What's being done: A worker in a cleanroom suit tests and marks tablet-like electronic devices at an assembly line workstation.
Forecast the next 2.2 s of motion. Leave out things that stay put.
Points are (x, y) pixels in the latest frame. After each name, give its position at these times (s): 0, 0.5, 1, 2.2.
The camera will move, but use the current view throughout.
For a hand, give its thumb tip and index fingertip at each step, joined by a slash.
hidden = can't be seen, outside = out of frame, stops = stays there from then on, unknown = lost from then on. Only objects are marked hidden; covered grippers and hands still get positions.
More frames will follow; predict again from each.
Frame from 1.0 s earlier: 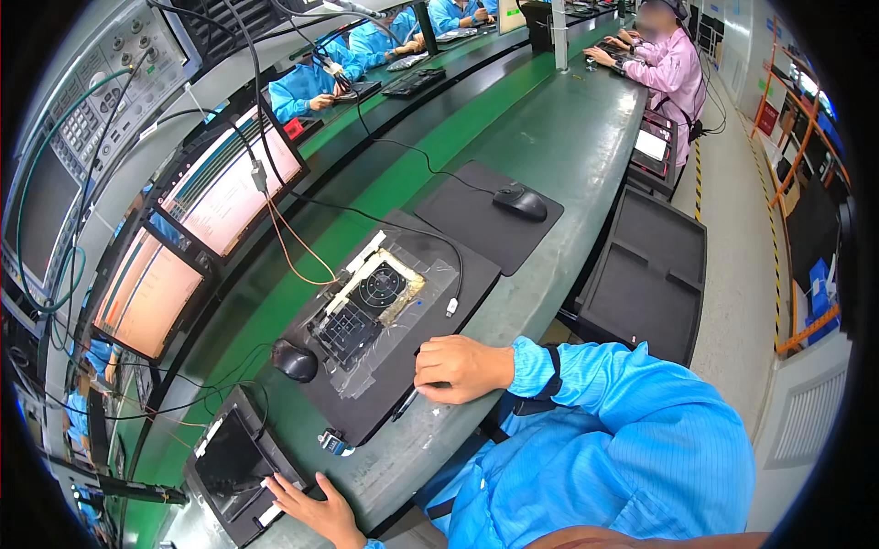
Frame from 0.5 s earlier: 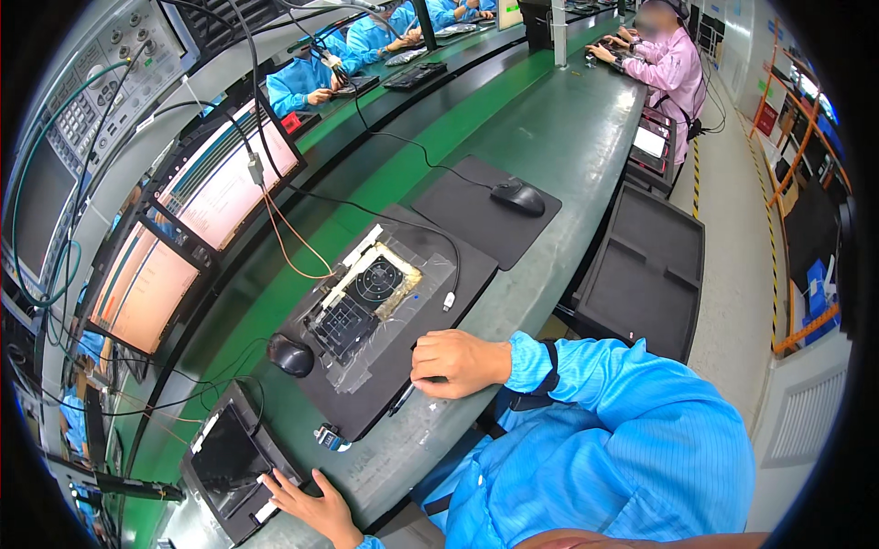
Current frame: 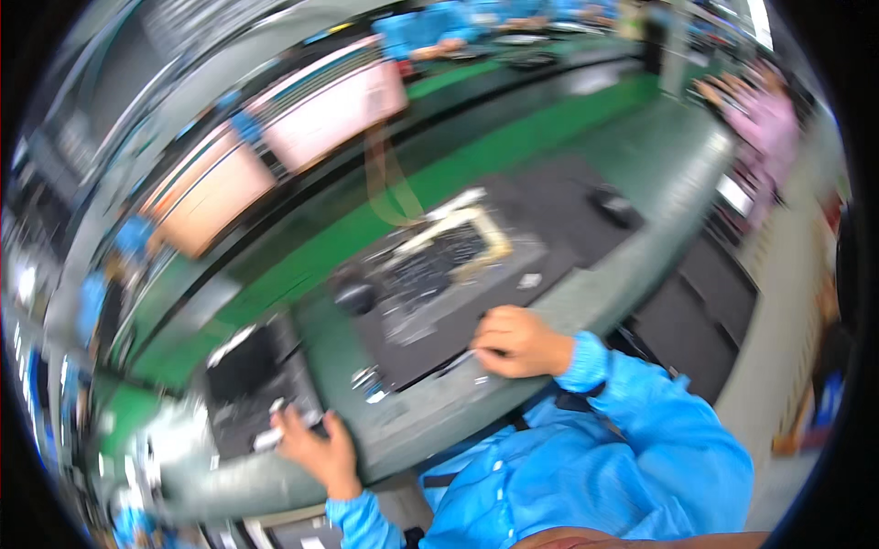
black tablet device: (243, 371) (243, 371) (243, 371) (238, 404)
left hand: (328, 420)/(290, 409) (333, 415)/(297, 407) (333, 421)/(295, 411) (237, 451)/(219, 434)
right hand: (480, 354)/(479, 349) (484, 345)/(484, 344) (466, 353)/(458, 346) (275, 354)/(241, 319)

